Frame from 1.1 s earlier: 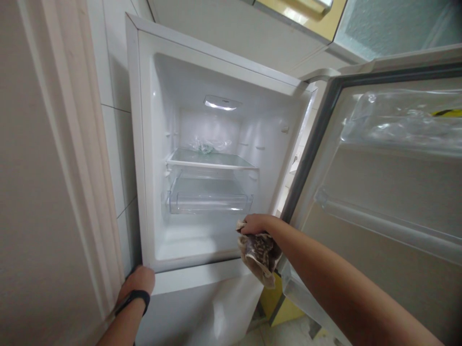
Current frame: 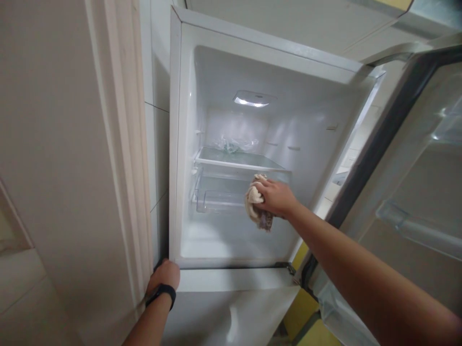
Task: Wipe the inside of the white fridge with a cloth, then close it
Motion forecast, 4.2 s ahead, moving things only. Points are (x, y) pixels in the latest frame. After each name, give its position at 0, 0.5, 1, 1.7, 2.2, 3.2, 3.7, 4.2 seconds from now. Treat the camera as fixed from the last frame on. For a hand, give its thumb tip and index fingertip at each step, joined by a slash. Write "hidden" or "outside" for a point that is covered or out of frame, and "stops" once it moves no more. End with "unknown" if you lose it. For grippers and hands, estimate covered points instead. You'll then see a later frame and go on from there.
beige patterned cloth: (259, 203) (273, 199) (287, 200) (218, 184) (231, 185) (276, 189) (260, 210) (236, 253)
right hand: (254, 202)/(253, 188) (271, 183)/(275, 183) (280, 179)/(288, 179) (211, 167)/(218, 164) (228, 174)/(231, 163) (273, 169)/(280, 169) (269, 189)/(268, 182) (243, 236)/(240, 226)

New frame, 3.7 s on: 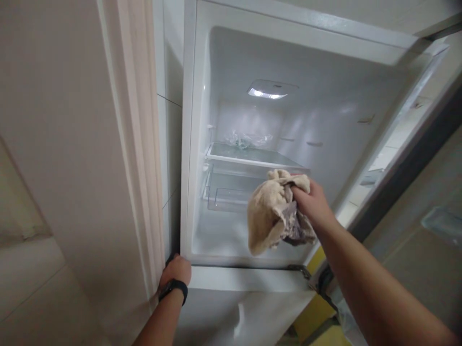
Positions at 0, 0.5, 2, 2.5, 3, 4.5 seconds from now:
beige patterned cloth: (278, 211) (248, 253) hidden (255, 239) (201, 240) (213, 252)
right hand: (289, 189)/(286, 181) (255, 236)/(253, 225) unknown

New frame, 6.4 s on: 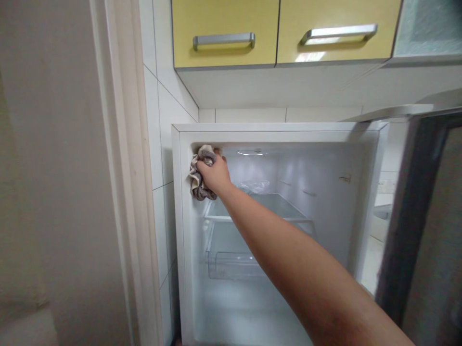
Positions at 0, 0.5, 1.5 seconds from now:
beige patterned cloth: (204, 173) (272, 166) (361, 129)
right hand: (198, 163)/(206, 155) (257, 173)/(257, 171) (340, 143)/(351, 120)

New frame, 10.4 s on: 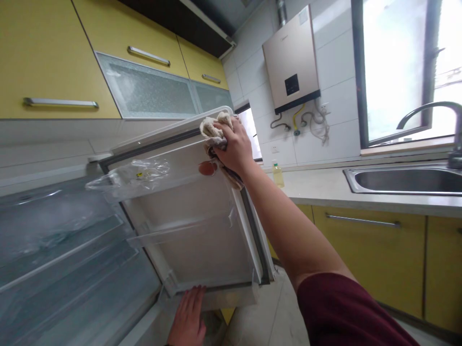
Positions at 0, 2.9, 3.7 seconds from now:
beige patterned cloth: (219, 137) (266, 243) (272, 217)
left hand: (193, 325)/(201, 291) (192, 343)/(192, 304) outside/(191, 310)
right hand: (216, 145)/(215, 124) (263, 236)/(263, 234) (270, 206)/(272, 208)

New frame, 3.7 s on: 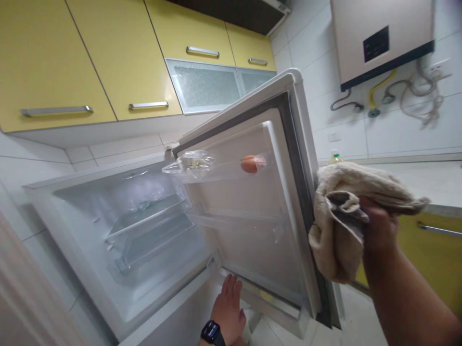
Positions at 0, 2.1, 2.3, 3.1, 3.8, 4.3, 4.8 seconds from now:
beige patterned cloth: (352, 213) hidden hidden (218, 323) (229, 321) (219, 343) outside
white upper fridge door: (244, 202) (103, 266) (129, 239) (125, 234) stops
left hand: (243, 314)/(241, 284) (83, 341)/(26, 340) (82, 317)/(40, 310) (110, 305)/(92, 289) (130, 320)/(134, 305) outside/(188, 324) outside/(174, 334)

